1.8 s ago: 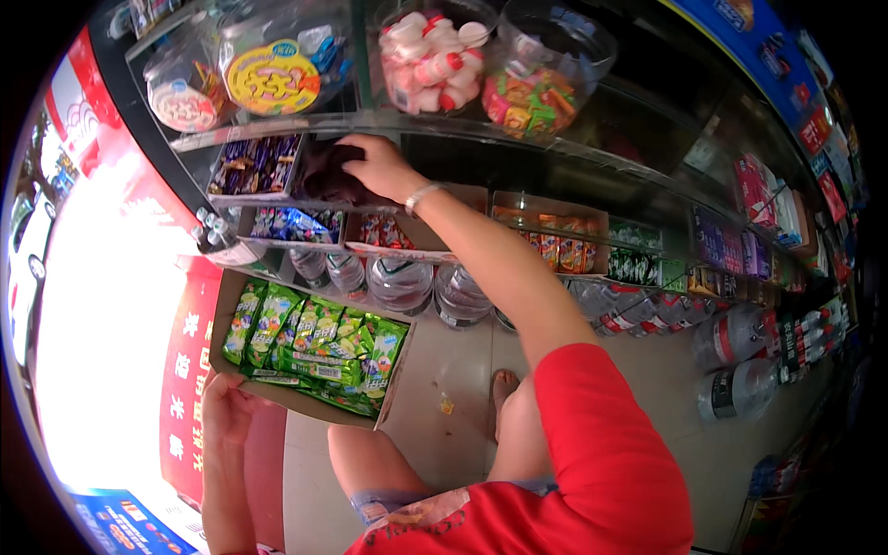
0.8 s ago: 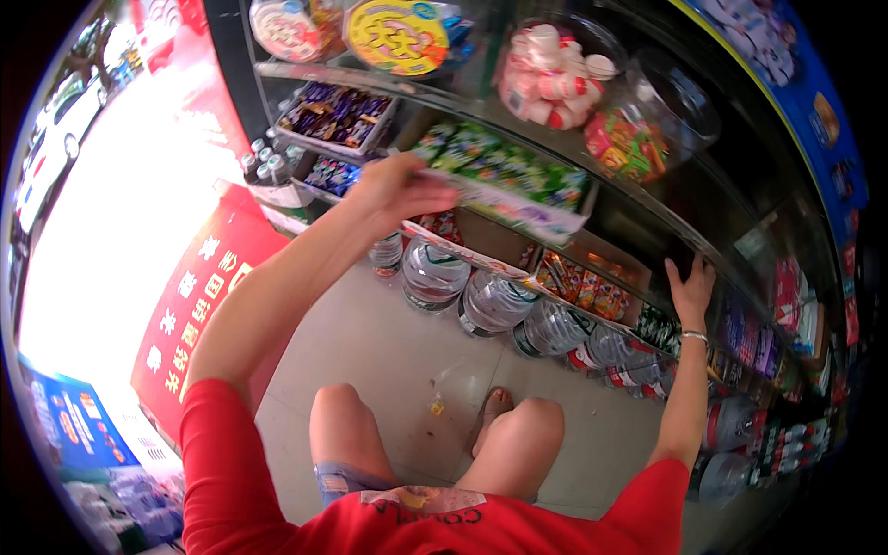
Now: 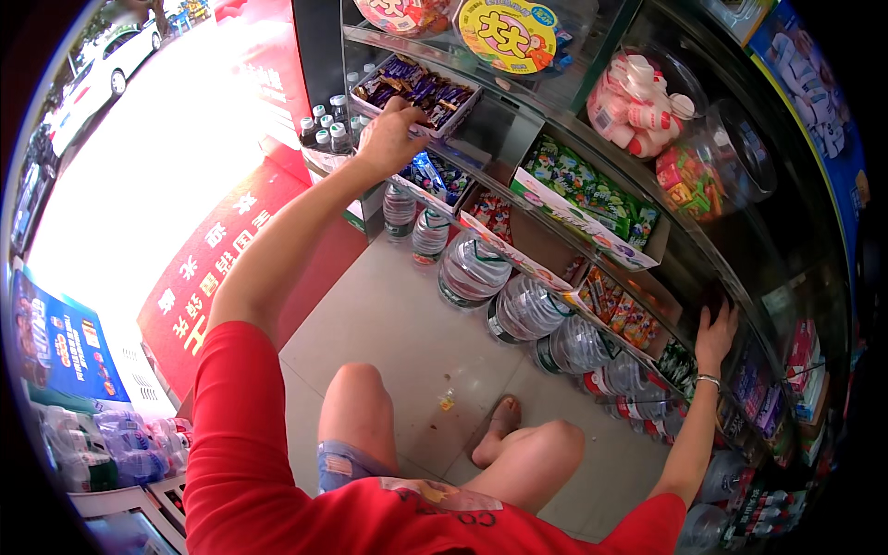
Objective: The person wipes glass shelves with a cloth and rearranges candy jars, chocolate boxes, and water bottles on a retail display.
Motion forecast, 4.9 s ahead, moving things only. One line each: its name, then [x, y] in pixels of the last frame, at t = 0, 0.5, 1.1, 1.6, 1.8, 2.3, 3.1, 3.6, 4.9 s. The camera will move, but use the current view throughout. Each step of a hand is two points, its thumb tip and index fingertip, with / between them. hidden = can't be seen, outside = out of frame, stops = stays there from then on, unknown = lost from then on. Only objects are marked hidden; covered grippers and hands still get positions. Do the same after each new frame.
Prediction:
dark brown cloth: [713, 297] [714, 297] [713, 300] [739, 365] [711, 400] [675, 335] [540, 353] [493, 139] [459, 115]
box of purple chocolate bars: [416, 94] [409, 90] [481, 120] [518, 143] [518, 145] [531, 153] [590, 205] stops
left hand: [422, 138]/[421, 121] [444, 120]/[435, 117] [514, 184]/[509, 174] [559, 216]/[555, 207] [555, 213]/[552, 204] [568, 223]/[564, 214] [469, 289]/[478, 262] [334, 368]/[334, 356] [333, 348]/[333, 337]
right hand: [709, 309]/[728, 297] [709, 308]/[729, 297] [709, 309]/[729, 297] [734, 382]/[751, 363] [715, 405]/[742, 371] [689, 332]/[696, 315] [565, 344]/[568, 305] [516, 161]/[517, 136] [475, 106]/[482, 107]

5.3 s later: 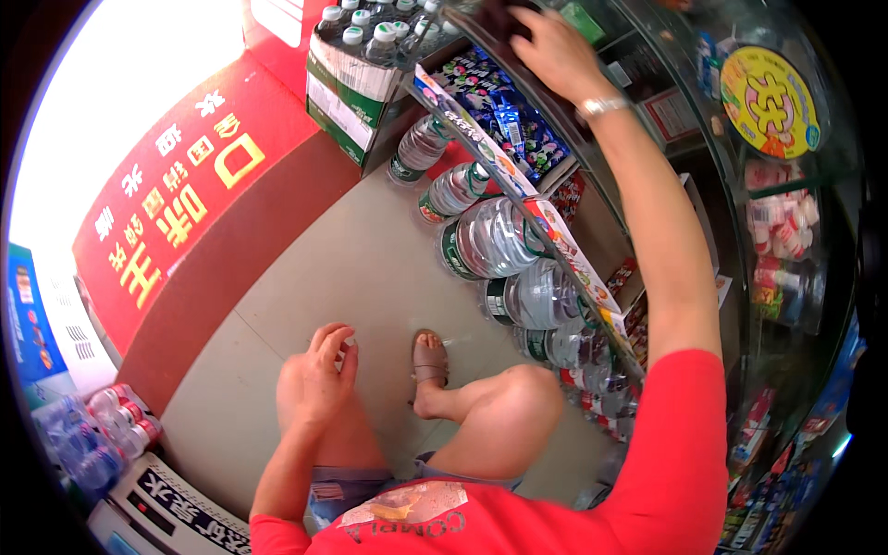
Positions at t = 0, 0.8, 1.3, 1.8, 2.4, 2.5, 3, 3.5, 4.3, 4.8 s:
dark brown cloth: [502, 25] [590, 2] [617, 66] [668, 112] [559, 7] [589, 42] [645, 106] [554, 17] outside outside
left hand: [354, 347]/[354, 335] [355, 357]/[351, 339] [389, 367]/[386, 344] [382, 365]/[379, 342] [385, 356]/[381, 336] [380, 355]/[376, 336] [361, 338]/[355, 327] [327, 337]/[318, 327] [303, 342]/[294, 333] [315, 326]/[306, 317]
right hand: [524, 37]/[522, 15] [608, 6]/outside [642, 80]/[617, 46] [696, 121]/[679, 79] [588, 26]/[567, 5] [621, 56]/[601, 27] [717, 149]/[698, 124] outside outside outside

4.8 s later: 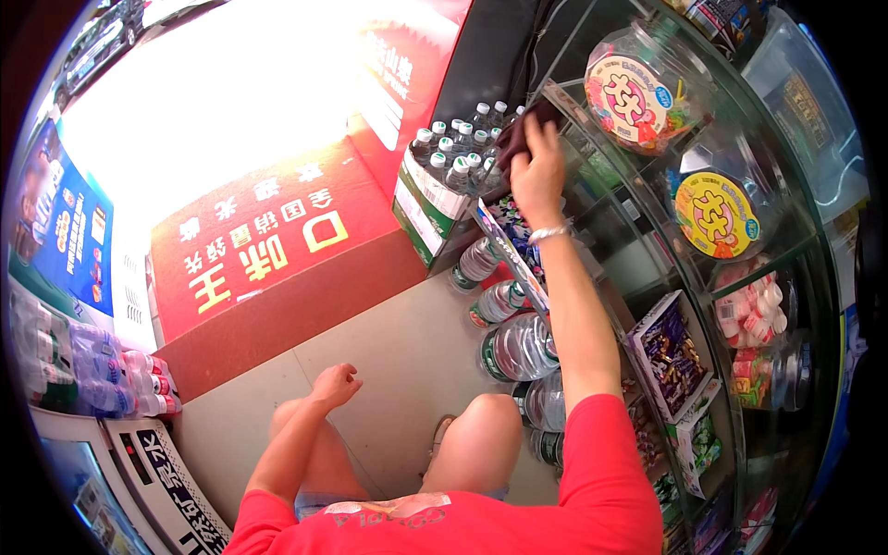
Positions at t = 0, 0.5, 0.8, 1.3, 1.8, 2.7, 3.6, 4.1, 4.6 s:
dark brown cloth: [523, 135] [512, 134] [524, 124] [555, 148] [552, 160] [546, 128] [569, 190] [541, 150] [570, 161]
right hand: [527, 148]/[530, 118] [515, 150]/[509, 126] [540, 147]/[547, 113] [591, 129]/[591, 120] [567, 143]/[567, 125] [544, 130]/[556, 124] [590, 174]/[613, 151] [548, 146]/[552, 134] [564, 159]/[558, 142]

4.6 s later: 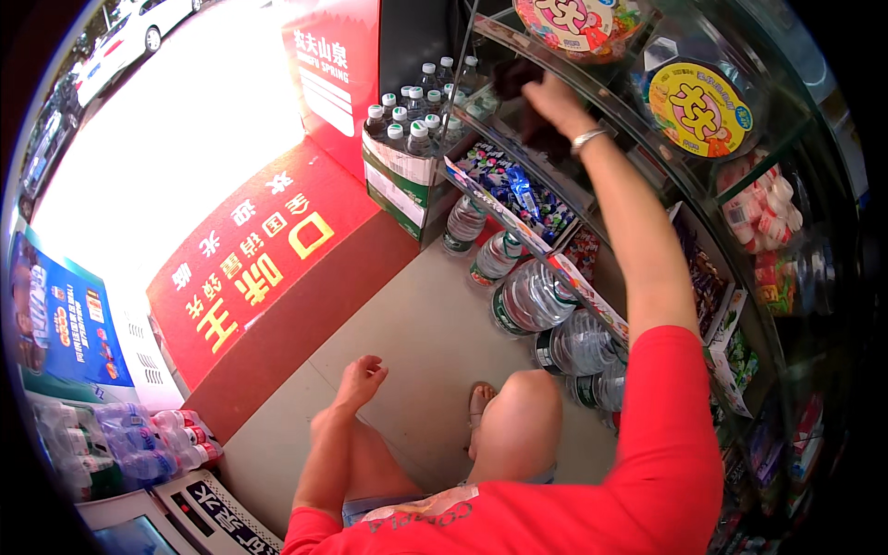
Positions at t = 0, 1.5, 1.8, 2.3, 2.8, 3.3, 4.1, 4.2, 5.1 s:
dark brown cloth: [524, 94] [616, 189] [582, 172] [504, 109] [542, 148] [540, 148] [537, 117] [534, 120] [575, 161]
left hand: [385, 369]/[378, 361] [400, 375]/[396, 364] [409, 374]/[404, 364] [412, 371]/[407, 363] [416, 371]/[410, 362] stops
right hand: [518, 93]/[507, 78] [631, 196]/[635, 182] [592, 174]/[596, 160] [512, 106]/[512, 93] [551, 154]/[556, 139] [542, 158]/[543, 135] [560, 119]/[542, 96] [558, 125]/[542, 103] [584, 160]/[591, 151]

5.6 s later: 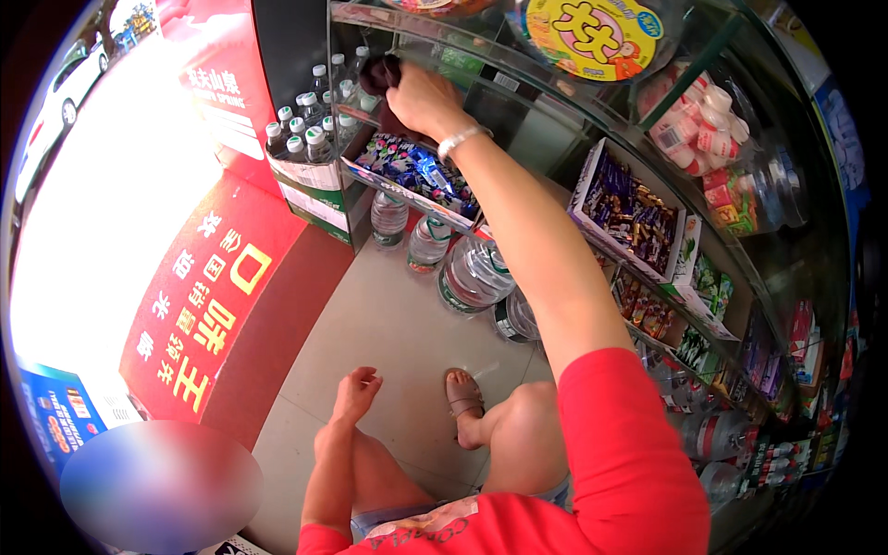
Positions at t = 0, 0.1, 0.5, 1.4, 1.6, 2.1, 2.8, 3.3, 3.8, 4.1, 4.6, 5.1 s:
dark brown cloth: [382, 80] [418, 94] [379, 344] [393, 361] [399, 361] [401, 358] [398, 360] [398, 362] [429, 375] [415, 372] [385, 370] [290, 436]
box of purple chocolate bars: [629, 211] [629, 211] [629, 211] [629, 211] [635, 205] [558, 149] [623, 177] [631, 212] stops
pair of boxes of blue and red candy: [475, 211] [475, 211] [475, 211] [475, 211] [475, 211] [475, 211] [475, 211] [475, 211] [475, 211] [494, 204] [469, 233] [351, 325]
left hand: [379, 379]/[374, 372] [378, 372]/[374, 365] [362, 343]/[396, 330] [368, 352]/[386, 336] [373, 352]/[388, 336] [376, 350]/[391, 337] [370, 354]/[387, 336] [375, 353]/[392, 337] [413, 368]/[422, 345] [398, 366]/[406, 347] [360, 366]/[372, 351] [257, 436]/[271, 410]
right hand: [393, 91]/[402, 82] [430, 122]/[440, 100] [390, 343]/[379, 305] [558, 263]/[563, 235] [633, 252]/[637, 243] [559, 185]/[560, 187] [628, 230]/[625, 224] [566, 302]/[571, 267] [489, 259]/[488, 218] [474, 219]/[485, 206] [460, 268]/[475, 270] [378, 366]/[381, 363]

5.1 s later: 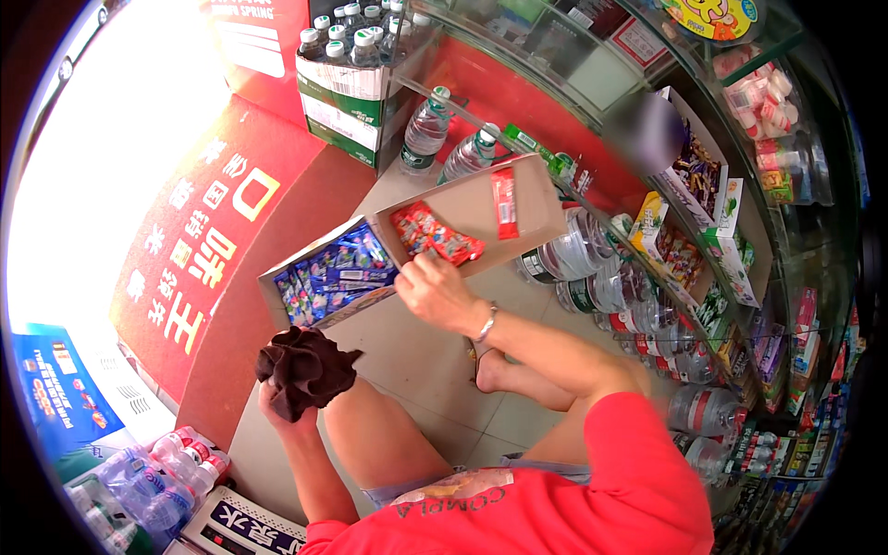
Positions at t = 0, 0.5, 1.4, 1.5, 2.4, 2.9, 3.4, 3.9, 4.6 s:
dark brown cloth: [305, 372] [313, 377] [479, 382] [478, 377] [484, 387] [431, 346] [463, 347] [489, 319] [545, 150]
pair of boxes of blue and red candy: [384, 241] [392, 293] [401, 305] stops
green candy stick pack: [530, 144] [530, 144] [528, 142] [514, 160] [417, 298] [417, 298] [417, 298] [417, 298] hidden
left hand: [266, 373]/[283, 341] [280, 385]/[289, 347] [482, 378]/[484, 355] [480, 374]/[481, 351] [486, 385]/[494, 358] [420, 329]/[427, 317] [450, 322]/[459, 317] [460, 307]/[466, 291] [517, 271]/[500, 254]
right hand: [411, 289]/[414, 286] [392, 320]/[394, 315] [542, 152]/[543, 142] [511, 175]/[511, 165] [481, 311]/[480, 300] [542, 317]/[548, 310] [597, 312]/[602, 293] [505, 353]/[505, 283] [565, 132]/[545, 124]

